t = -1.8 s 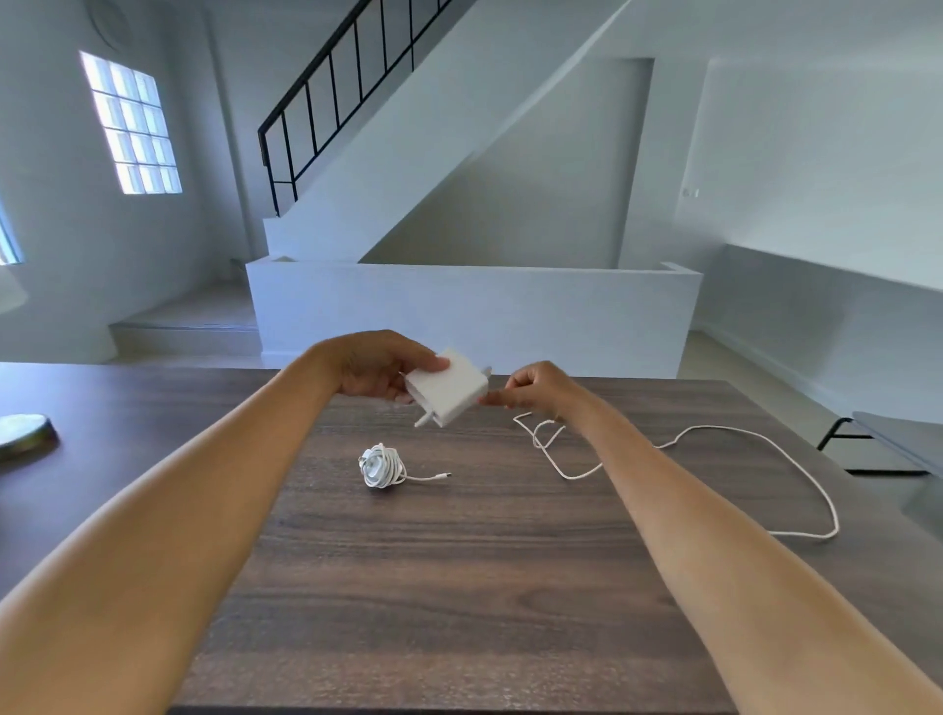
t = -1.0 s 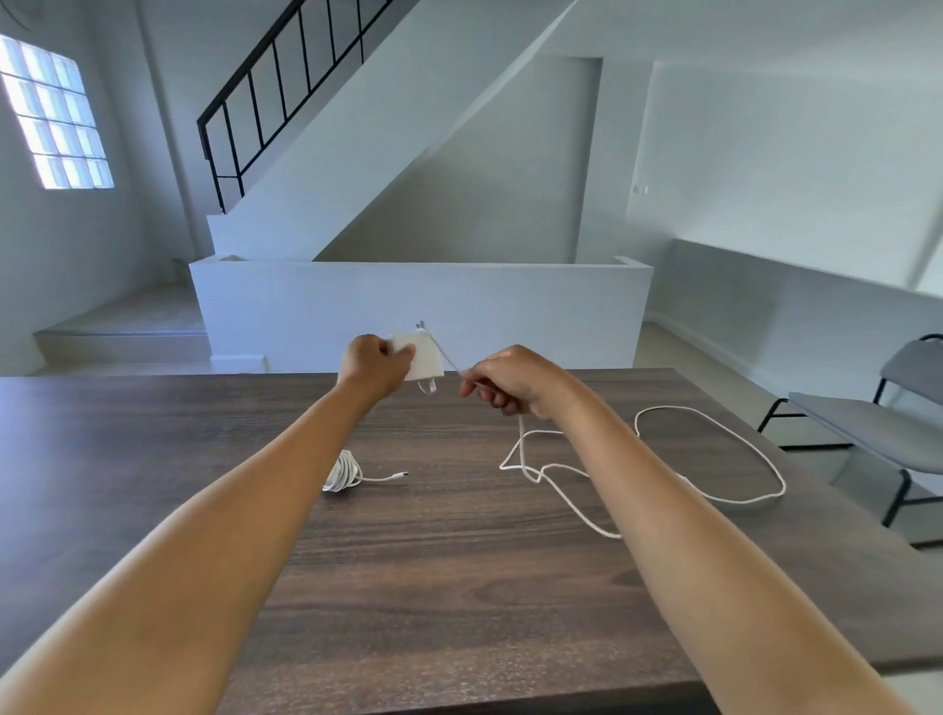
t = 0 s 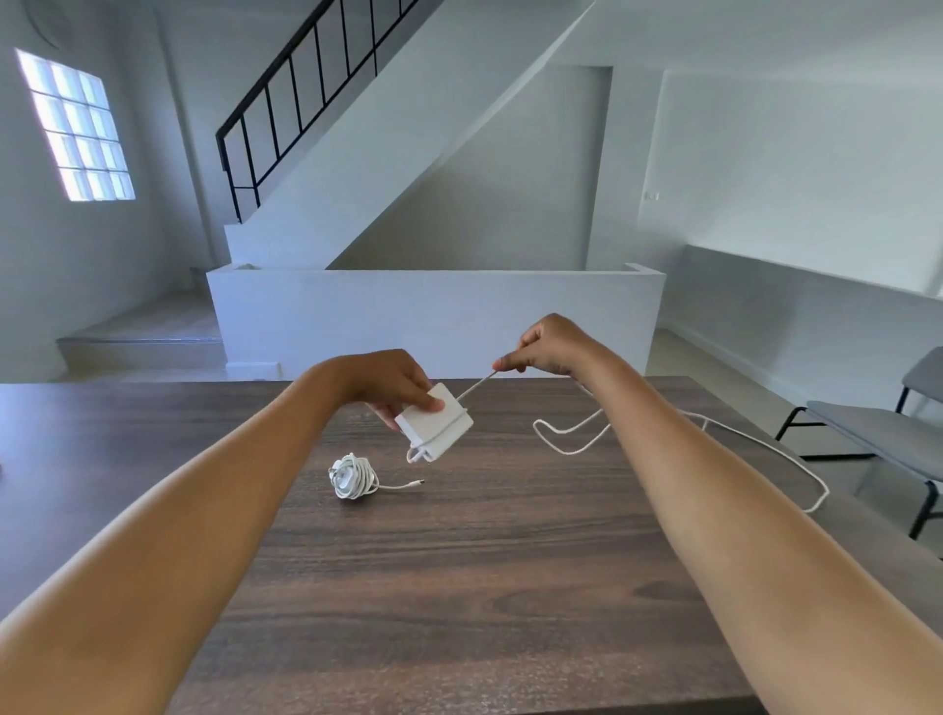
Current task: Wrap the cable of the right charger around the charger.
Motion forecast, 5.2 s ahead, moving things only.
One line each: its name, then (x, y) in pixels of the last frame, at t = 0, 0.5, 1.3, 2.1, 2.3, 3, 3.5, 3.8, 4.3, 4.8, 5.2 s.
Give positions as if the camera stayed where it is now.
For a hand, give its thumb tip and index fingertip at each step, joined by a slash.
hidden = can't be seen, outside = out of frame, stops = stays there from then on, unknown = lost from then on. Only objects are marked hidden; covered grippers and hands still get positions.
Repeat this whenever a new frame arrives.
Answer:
large white charger with cable: (435, 423) (433, 342) (443, 383) (433, 338) (438, 320) (437, 419) (433, 372) (436, 340) (453, 342) (442, 434) (437, 362)
left hand: (439, 405)/(433, 409) (425, 332)/(415, 358) (448, 360)/(446, 382) (420, 324)/(420, 353) (426, 312)/(424, 325) (447, 400)/(431, 412) (424, 352)/(406, 363) (420, 325)/(421, 350) (439, 326)/(451, 344) (451, 418)/(434, 412) (423, 343)/(413, 373)
right hand: (491, 366)/(517, 372) (485, 371)/(485, 392) (509, 372)/(542, 394) (479, 383)/(478, 406) (475, 397)/(472, 422) (515, 368)/(548, 376) (495, 385)/(497, 399) (470, 411)/(466, 433) (489, 397)/(500, 424) (515, 368)/(543, 384) (495, 393)/(493, 416)

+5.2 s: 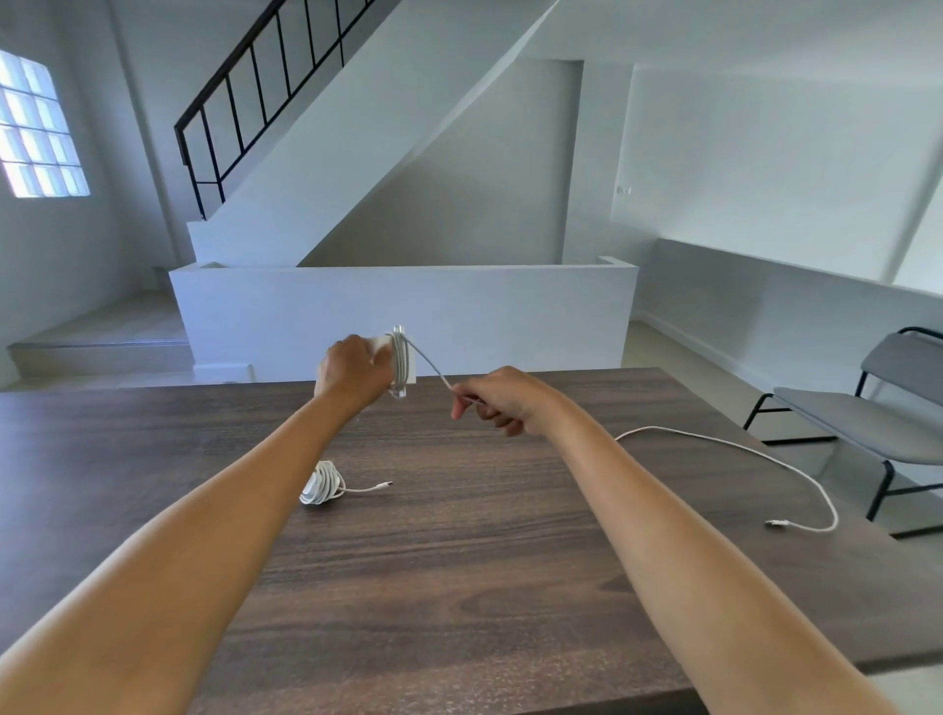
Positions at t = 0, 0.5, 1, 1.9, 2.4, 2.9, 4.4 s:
large white charger with cable: (396, 361) (408, 317) (419, 426) (406, 307) (428, 396) (398, 369) (398, 358)
left hand: (383, 342)/(373, 373) (390, 304)/(402, 320) (425, 402)/(413, 420) (389, 302)/(400, 312) (436, 372)/(426, 388) (389, 345)/(374, 371) (386, 329)/(369, 363)
right hand: (457, 391)/(455, 415) (439, 391)/(439, 426) (466, 371)/(495, 377) (447, 382)/(453, 417) (472, 366)/(492, 378) (464, 350)/(470, 367) (459, 334)/(467, 352)

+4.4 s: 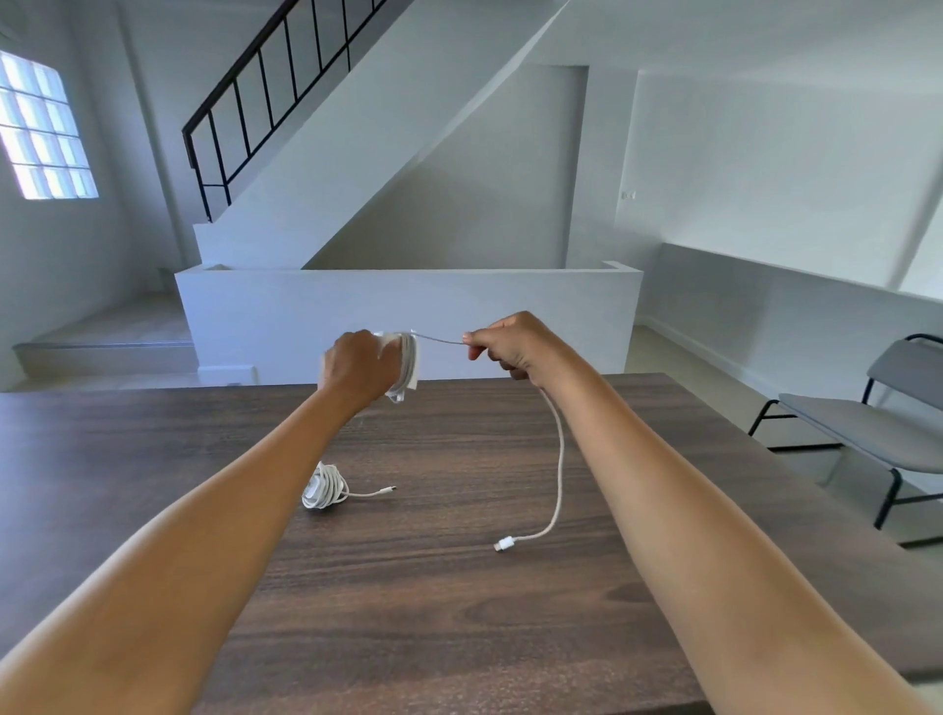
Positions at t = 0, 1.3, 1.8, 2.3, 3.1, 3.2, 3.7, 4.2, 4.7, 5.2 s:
large white charger with cable: (404, 363) (428, 428) (389, 374) (382, 314) (431, 337) (430, 335) (444, 383) (440, 422) (443, 415) (441, 392)
left hand: (392, 333)/(374, 368) (440, 397)/(424, 419) (373, 345)/(362, 377) (362, 318)/(373, 314) (412, 308)/(431, 335) (415, 307)/(431, 337) (445, 360)/(446, 379) (448, 403)/(443, 399) (443, 395)/(442, 398) (423, 367)/(441, 383)
right hand: (465, 339)/(473, 357) (484, 356)/(506, 368) (464, 341)/(476, 360) (444, 374)/(454, 394) (486, 364)/(490, 378) (483, 361)/(489, 376) (478, 364)/(490, 372) (478, 357)/(479, 357) (487, 350)/(488, 342) (501, 356)/(504, 348)

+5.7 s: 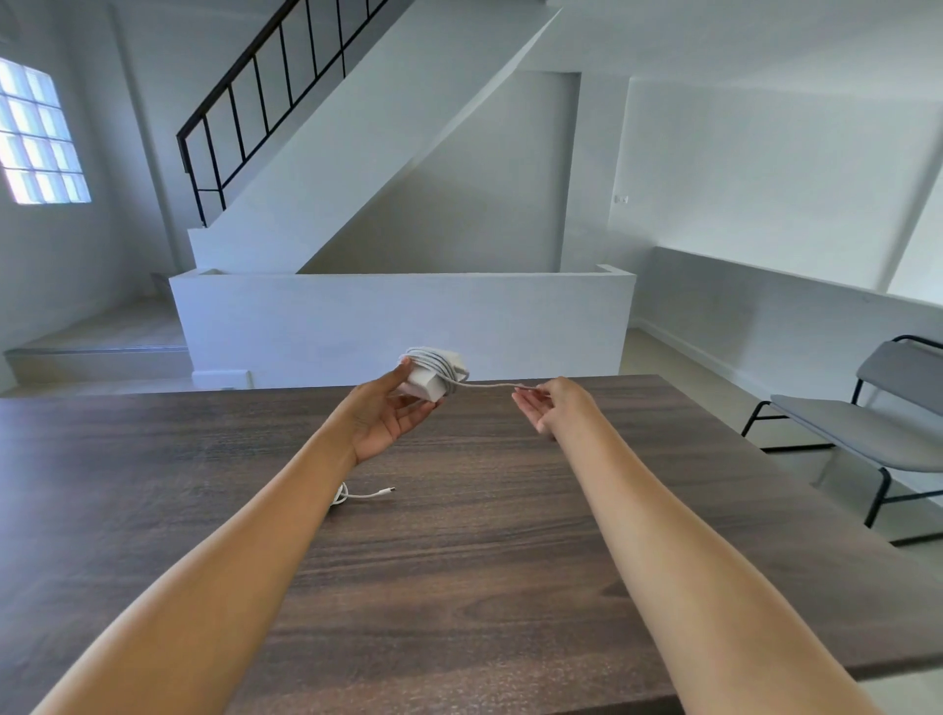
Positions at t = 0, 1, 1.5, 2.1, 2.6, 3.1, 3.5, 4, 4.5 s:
large white charger with cable: (433, 373) (442, 371) (443, 380) (442, 381) (441, 382) (426, 391) (426, 397) (425, 410) (438, 463)
left hand: (413, 360)/(427, 372) (428, 359)/(437, 366) (437, 376)/(449, 385) (434, 381)/(444, 383) (430, 382)/(439, 384) (417, 382)/(417, 384) (421, 390)/(420, 389) (419, 397)/(416, 401) (427, 452)/(424, 458)
right hand: (529, 392)/(527, 388) (483, 384)/(481, 370) (481, 381)/(481, 367) (476, 386)/(475, 374) (470, 382)/(471, 368) (460, 382)/(461, 384) (460, 398)/(458, 396) (491, 357)/(483, 361) (504, 423)/(503, 415)

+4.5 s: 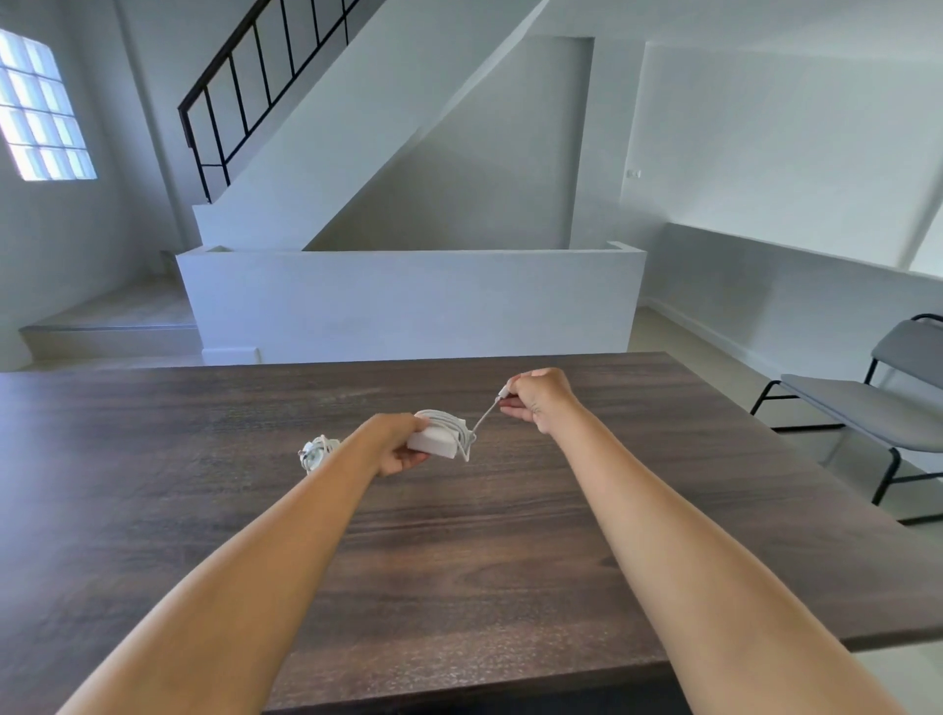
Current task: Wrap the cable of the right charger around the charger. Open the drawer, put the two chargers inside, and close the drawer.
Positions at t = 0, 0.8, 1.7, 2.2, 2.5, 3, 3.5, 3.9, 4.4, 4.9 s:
large white charger with cable: (441, 436) (453, 459) stops
left hand: (430, 426)/(427, 432) (414, 425)/(399, 441) outside outside outside outside outside outside outside outside
right hand: (507, 398)/(506, 389) (486, 398)/(480, 395) outside outside outside outside outside outside outside outside

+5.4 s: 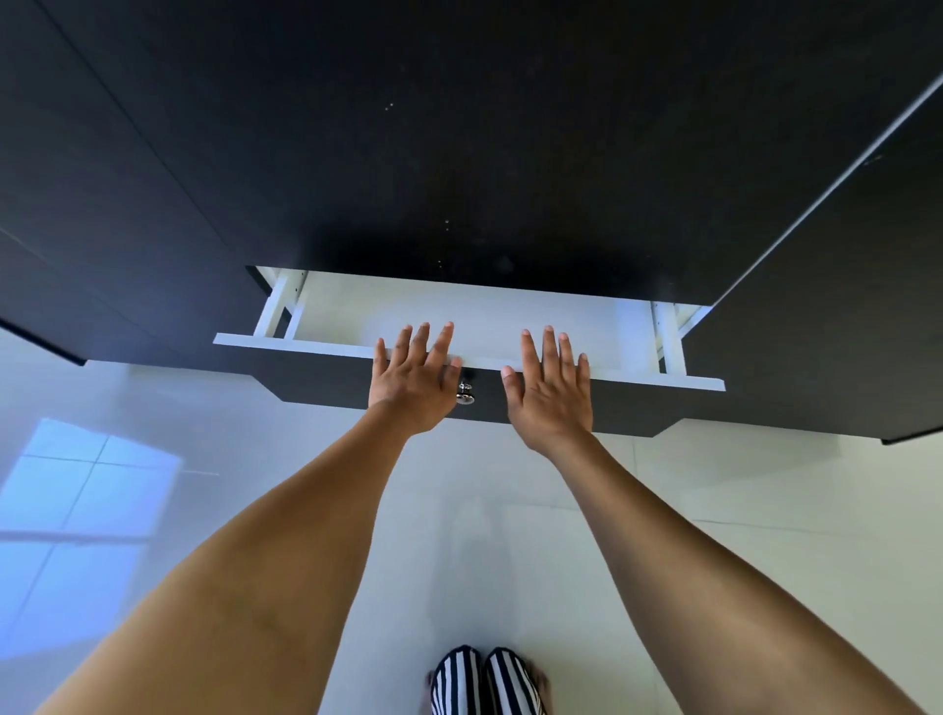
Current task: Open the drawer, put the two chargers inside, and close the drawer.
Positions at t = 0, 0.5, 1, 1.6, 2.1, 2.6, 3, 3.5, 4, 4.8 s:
large white charger with cable: outside outside outside outside outside outside outside outside hidden (908, 312)
small white charger with coiled cable: outside outside outside outside outside outside outside outside hidden (590, 235)
black drawer with white interior: (467, 376) (462, 414) (496, 379) stops
left hand: (453, 359)/(445, 319) (448, 420)/(436, 376) (480, 378)/(480, 322) outside unknown
right hand: (509, 368)/(529, 327) (501, 426)/(524, 386) (549, 382)/(572, 338) outside unknown

